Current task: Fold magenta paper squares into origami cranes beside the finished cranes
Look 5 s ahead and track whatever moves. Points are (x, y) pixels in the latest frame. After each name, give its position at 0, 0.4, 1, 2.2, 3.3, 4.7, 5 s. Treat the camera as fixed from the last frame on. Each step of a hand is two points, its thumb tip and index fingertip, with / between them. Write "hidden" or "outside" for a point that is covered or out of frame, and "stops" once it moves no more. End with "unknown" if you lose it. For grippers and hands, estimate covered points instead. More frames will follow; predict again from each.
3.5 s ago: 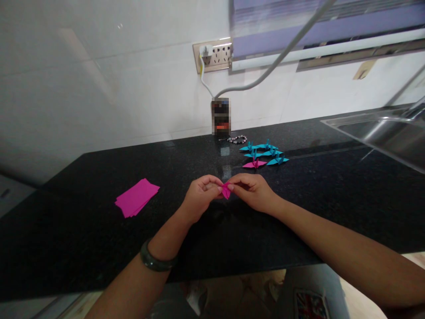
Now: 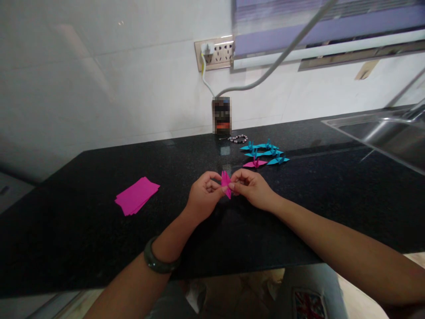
magenta origami crane: (226, 183) (226, 185) (228, 184) (226, 184) (219, 183) (218, 193) (220, 195)
left hand: (229, 189)/(222, 181) (229, 189)/(224, 183) (226, 188)/(224, 181) (228, 188)/(226, 189) (221, 181)/(220, 183) (223, 184)/(225, 189) (225, 186)/(227, 191)
right hand: (230, 187)/(232, 186) (230, 189)/(231, 185) (233, 188)/(233, 188) (227, 189)/(228, 190) (221, 183)/(223, 184) (225, 185)/(223, 183) (229, 187)/(225, 186)

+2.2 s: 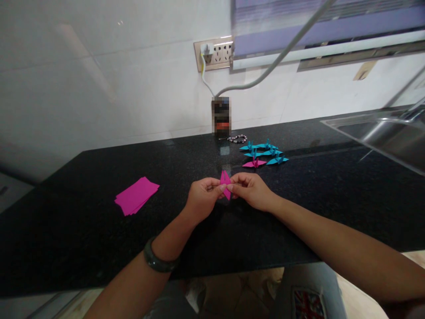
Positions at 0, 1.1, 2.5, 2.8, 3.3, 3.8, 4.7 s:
magenta origami crane: (226, 184) (218, 183) (218, 193) (219, 195) (220, 194) (220, 193) (218, 191)
left hand: (228, 188)/(226, 189) (220, 181)/(219, 183) (222, 184)/(224, 189) (225, 186)/(227, 191) (226, 187)/(227, 190) (224, 184)/(226, 186) (223, 181)/(223, 185)
right hand: (227, 189)/(228, 189) (220, 183)/(222, 184) (225, 185)/(223, 183) (229, 187)/(225, 186) stops

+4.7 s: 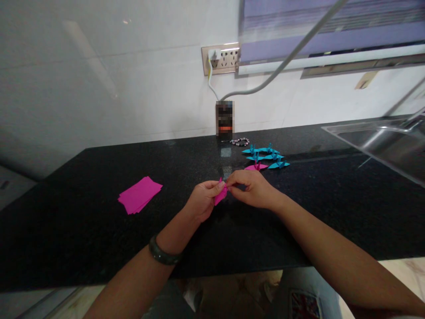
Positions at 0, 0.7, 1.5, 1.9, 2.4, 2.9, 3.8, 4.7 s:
magenta origami crane: (221, 193) (220, 191) (223, 189) (226, 186) (226, 182) (226, 185) (222, 176) (224, 178)
left hand: (226, 184)/(226, 187) (226, 183)/(224, 186) (226, 183)/(225, 178) (226, 183)/(219, 173) (225, 184)/(216, 179) (225, 182)/(225, 192) (218, 177)/(221, 185) (219, 178)/(223, 187)
right hand: (232, 190)/(227, 190) (232, 189)/(228, 191) (229, 180)/(229, 187) (231, 177)/(234, 184) (234, 170)/(230, 167) (227, 184)/(230, 190) (227, 177)/(227, 182) (228, 180)/(229, 187)

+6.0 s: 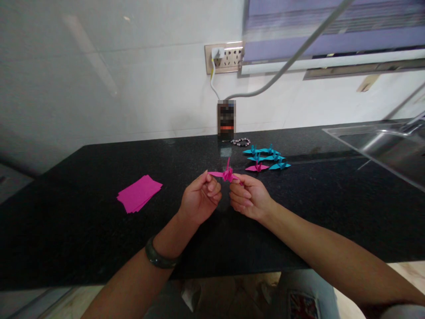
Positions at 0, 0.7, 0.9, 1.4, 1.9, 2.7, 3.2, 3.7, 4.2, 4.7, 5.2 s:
magenta origami crane: (227, 175) (225, 178) (225, 177) (225, 180) (234, 171) (215, 170) (227, 184) (224, 188) (234, 157) (229, 146) (231, 153)
left hand: (206, 172)/(207, 180) (217, 174)/(218, 188) (218, 175)/(218, 188) (219, 176)/(221, 190) (202, 168)/(205, 179) (209, 170)/(210, 181) (217, 175)/(212, 189) (216, 174)/(210, 188) (203, 168)/(203, 179) stops
right hand: (235, 176)/(241, 183) (236, 170)/(238, 182) (239, 166)/(238, 181) (233, 169)/(235, 186) (239, 171)/(244, 180) (248, 162)/(253, 172) (237, 174)/(232, 165) (233, 181)/(232, 182) (243, 151)/(243, 153) (231, 141)/(235, 143) (232, 148)/(236, 147)

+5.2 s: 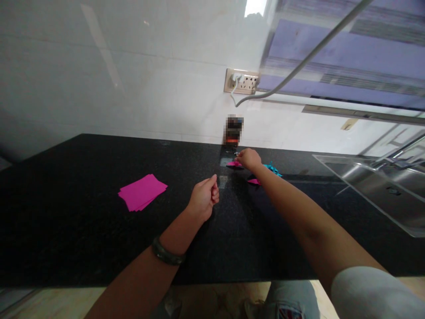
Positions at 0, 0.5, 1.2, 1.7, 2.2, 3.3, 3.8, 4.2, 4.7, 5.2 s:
magenta paper square: (142, 191) (142, 191) (142, 191) (142, 191) (142, 191) (150, 190) (158, 173) (233, 226) (234, 217) (237, 211)
left hand: (217, 175)/(215, 187) (218, 176)/(215, 187) (218, 176)/(216, 187) (218, 176)/(215, 188) (218, 176)/(215, 188) (149, 193)/(147, 199) (151, 191)/(159, 181) (230, 250)/(237, 241) (224, 234)/(228, 229) (220, 218)/(217, 220)
right hand: (237, 159)/(240, 159) (238, 158)/(242, 158) (238, 162)/(238, 161) (238, 162)/(239, 161) (237, 172)/(241, 174) (277, 240)/(276, 237) (279, 243)/(279, 242) (263, 253)/(254, 232) (252, 230)/(243, 226) (257, 224)/(249, 221)

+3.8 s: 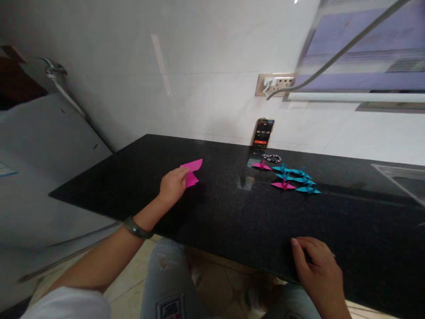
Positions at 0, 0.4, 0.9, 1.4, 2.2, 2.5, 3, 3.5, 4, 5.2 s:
magenta paper square: (192, 166) (248, 216) (250, 207) (254, 201) (252, 216) (252, 220) (250, 223) (250, 224) (250, 224) (253, 235)
left hand: (186, 178)/(192, 172) (241, 236)/(250, 231) (239, 223)/(243, 220) (235, 207)/(234, 210) (244, 220)/(242, 207) (247, 223)/(240, 209) (243, 222)/(236, 212) (242, 222)/(236, 214) (243, 222)/(236, 215) (249, 229)/(251, 234)
right hand: (292, 244)/(293, 244) (272, 247)/(266, 227) (265, 225)/(256, 220) (270, 221)/(263, 217) (266, 224)/(265, 230) (268, 225)/(268, 221) (266, 225)/(264, 233) (267, 225)/(266, 236) (267, 225)/(266, 235) (263, 230)/(264, 240)

